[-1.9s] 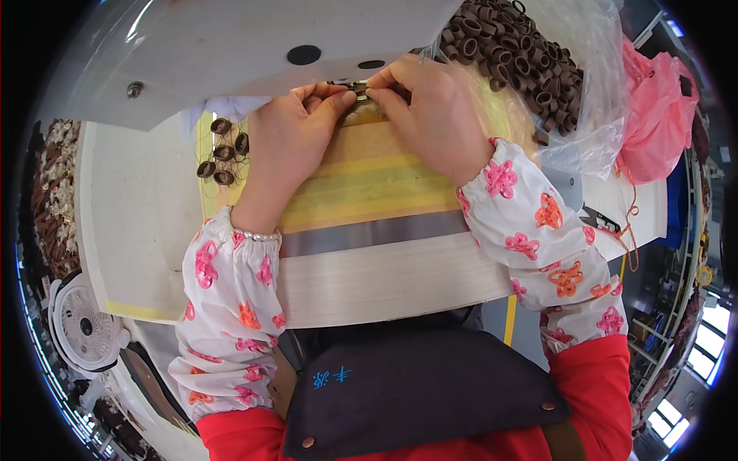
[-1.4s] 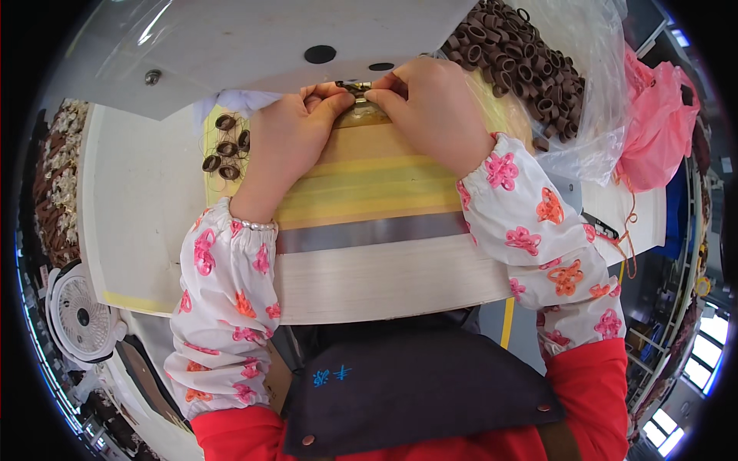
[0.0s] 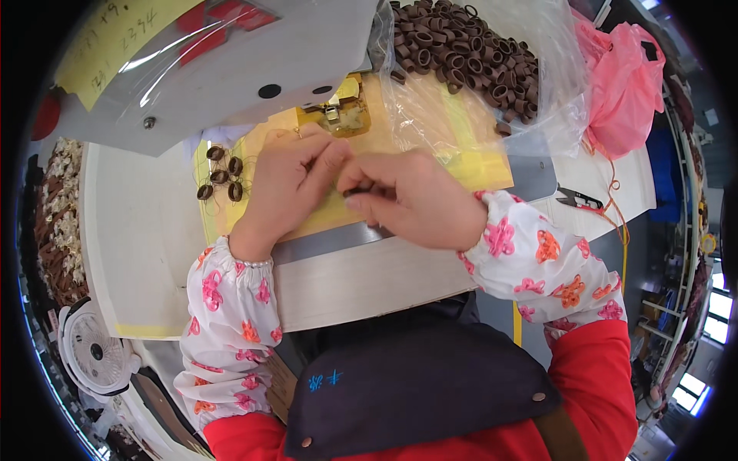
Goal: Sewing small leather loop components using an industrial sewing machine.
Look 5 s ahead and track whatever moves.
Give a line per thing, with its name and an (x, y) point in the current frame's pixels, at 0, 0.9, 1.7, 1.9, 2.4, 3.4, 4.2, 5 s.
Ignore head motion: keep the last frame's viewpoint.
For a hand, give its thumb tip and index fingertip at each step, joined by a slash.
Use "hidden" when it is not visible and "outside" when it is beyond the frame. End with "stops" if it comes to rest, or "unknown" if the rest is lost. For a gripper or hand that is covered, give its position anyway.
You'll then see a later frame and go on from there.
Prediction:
brown leather loop: (359, 191) (338, 116) (336, 113) (336, 113) (329, 115) (265, 150) (220, 188) (220, 188)
left hand: (339, 147)/(344, 137) (330, 120)/(317, 133) (328, 118)/(317, 128) (332, 118)/(318, 133) (318, 118)/(308, 129) (242, 156)/(239, 158) (326, 129)/(323, 129) (340, 135)/(330, 134)
right hand: (356, 200)/(354, 191) (353, 111)/(357, 106) (353, 111)/(363, 102) (354, 111)/(365, 100) (346, 110)/(359, 104) (420, 61)/(413, 54) (351, 136)/(345, 110) (348, 139)/(346, 120)

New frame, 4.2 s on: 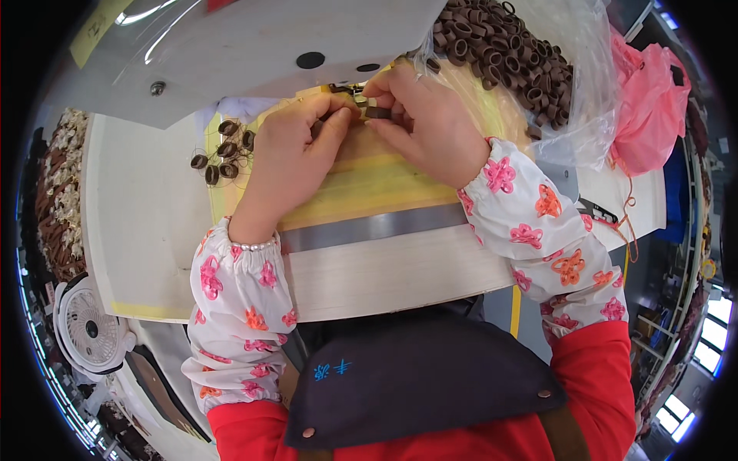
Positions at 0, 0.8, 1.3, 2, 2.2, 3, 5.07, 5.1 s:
brown leather loop: (377, 113) (372, 120) (366, 96) (363, 94) (354, 96) (333, 86) hidden hidden
left hand: (352, 113)/(346, 112) (366, 120)/(353, 117) (357, 96)/(342, 98) (353, 96)/(339, 100) (345, 98)/(331, 100) (331, 99)/(322, 105) (357, 97)/(337, 115) (359, 97)/(336, 119)
right hand: (377, 121)/(374, 94) (374, 125)/(373, 104) (379, 94)/(383, 87) (382, 90)/(390, 87) (375, 89)/(386, 88) (371, 96)/(384, 90) (379, 93)/(387, 88) (379, 94)/(387, 89)

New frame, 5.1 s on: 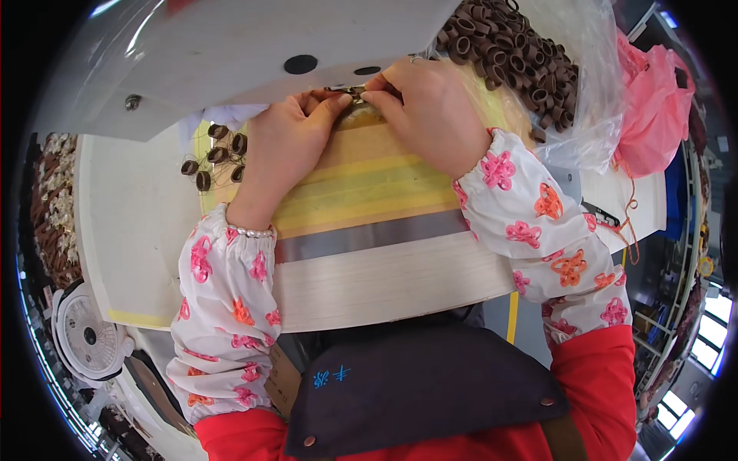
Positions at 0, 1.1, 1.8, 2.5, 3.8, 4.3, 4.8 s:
brown leather loop: hidden hidden hidden (366, 118) (359, 107) (357, 94) (359, 95)
left hand: (351, 96)/(328, 120) (342, 95)/(328, 104) (299, 130)/(292, 99) (354, 113)/(339, 115) (350, 112)/(337, 104) (345, 95)/(330, 101) (348, 94)/(335, 99)
right hand: (373, 93)/(381, 88) (370, 96)/(381, 88) (496, 58)/(490, 53) (370, 124)/(367, 105) (369, 107)/(374, 96) (374, 91)/(379, 88) (374, 92)/(379, 83)

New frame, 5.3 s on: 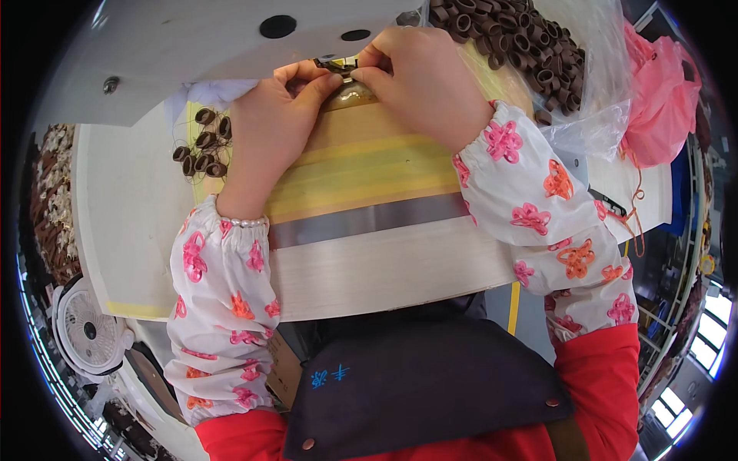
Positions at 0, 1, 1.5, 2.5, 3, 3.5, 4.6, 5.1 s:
brown leather loop: (347, 76) (273, 127) (236, 159) (236, 159) (236, 159) (236, 159) hidden hidden
brown leather loop: hidden hidden (367, 178) (348, 74) (350, 74) (350, 76) (256, 133) (205, 175)
left hand: (333, 75)/(321, 80) (342, 125)/(339, 116) (349, 113)/(345, 110) (339, 84)/(326, 90) (342, 81)/(327, 88) (340, 78)/(330, 85) (236, 138)/(231, 152) (314, 94)/(302, 73)
right hand: (370, 70)/(376, 69) (353, 89)/(368, 76) (372, 173)/(369, 160) (365, 76)/(371, 67) (371, 71)/(384, 64) (370, 71)/(383, 60) (431, 40)/(434, 32) (383, 70)/(390, 55)

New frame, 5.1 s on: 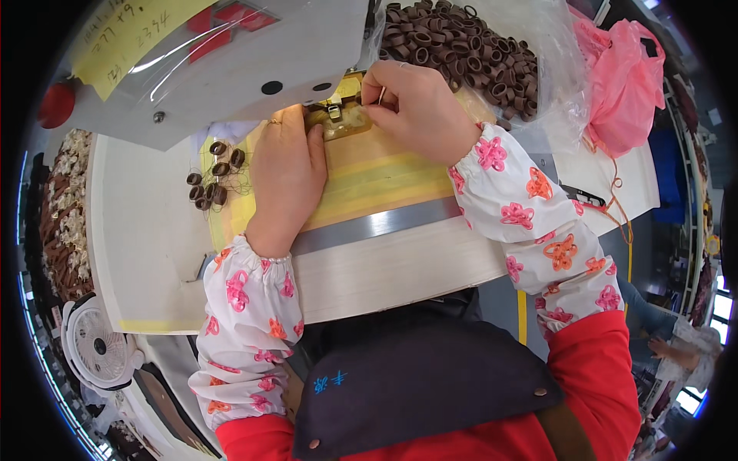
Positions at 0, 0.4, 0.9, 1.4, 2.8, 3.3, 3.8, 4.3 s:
brown leather loop: hidden (354, 124) (350, 141) (330, 140) hidden hidden (345, 114) (344, 112)
left hand: (316, 128)/(306, 111) (325, 131)/(323, 123) (352, 159)/(343, 129) (346, 142)/(337, 137) (354, 145)/(341, 144) (346, 137)/(335, 142) (334, 117)/(326, 119) (334, 111)/(322, 116)
right hand: (372, 106)/(376, 92) (363, 130)/(358, 113) (355, 139)/(352, 118) (354, 143)/(352, 128) (356, 153)/(344, 133) (355, 142)/(354, 123) (358, 112)/(361, 107) (355, 106)/(360, 101)

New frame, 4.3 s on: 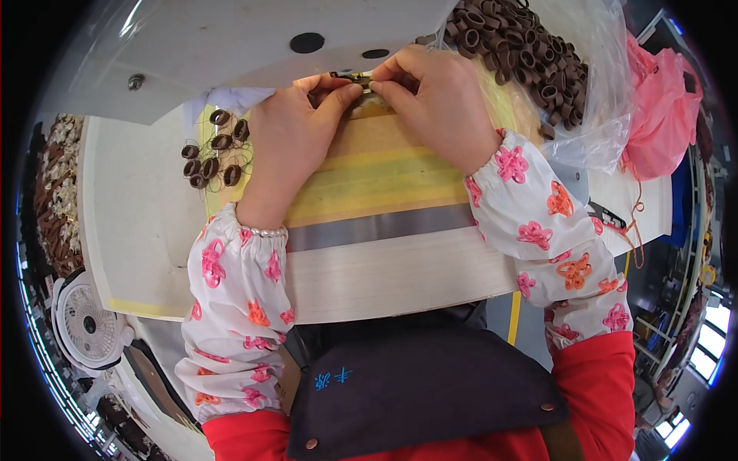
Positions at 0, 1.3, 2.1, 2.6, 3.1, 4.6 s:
brown leather loop: (366, 86) (358, 85) (242, 173) stops
brown leather loop: hidden hidden (372, 108) (367, 91) (368, 90) (357, 90)
left hand: (356, 85)/(340, 89) (336, 96)/(324, 97) (356, 115)/(354, 103) (355, 101)/(335, 116) (357, 93)/(341, 97) (347, 88)/(331, 103)
right hand: (381, 82)/(387, 77) (379, 87)/(397, 77) (381, 116)/(382, 112) (379, 92)/(387, 81) (388, 86)/(394, 82) (381, 86)/(391, 83)

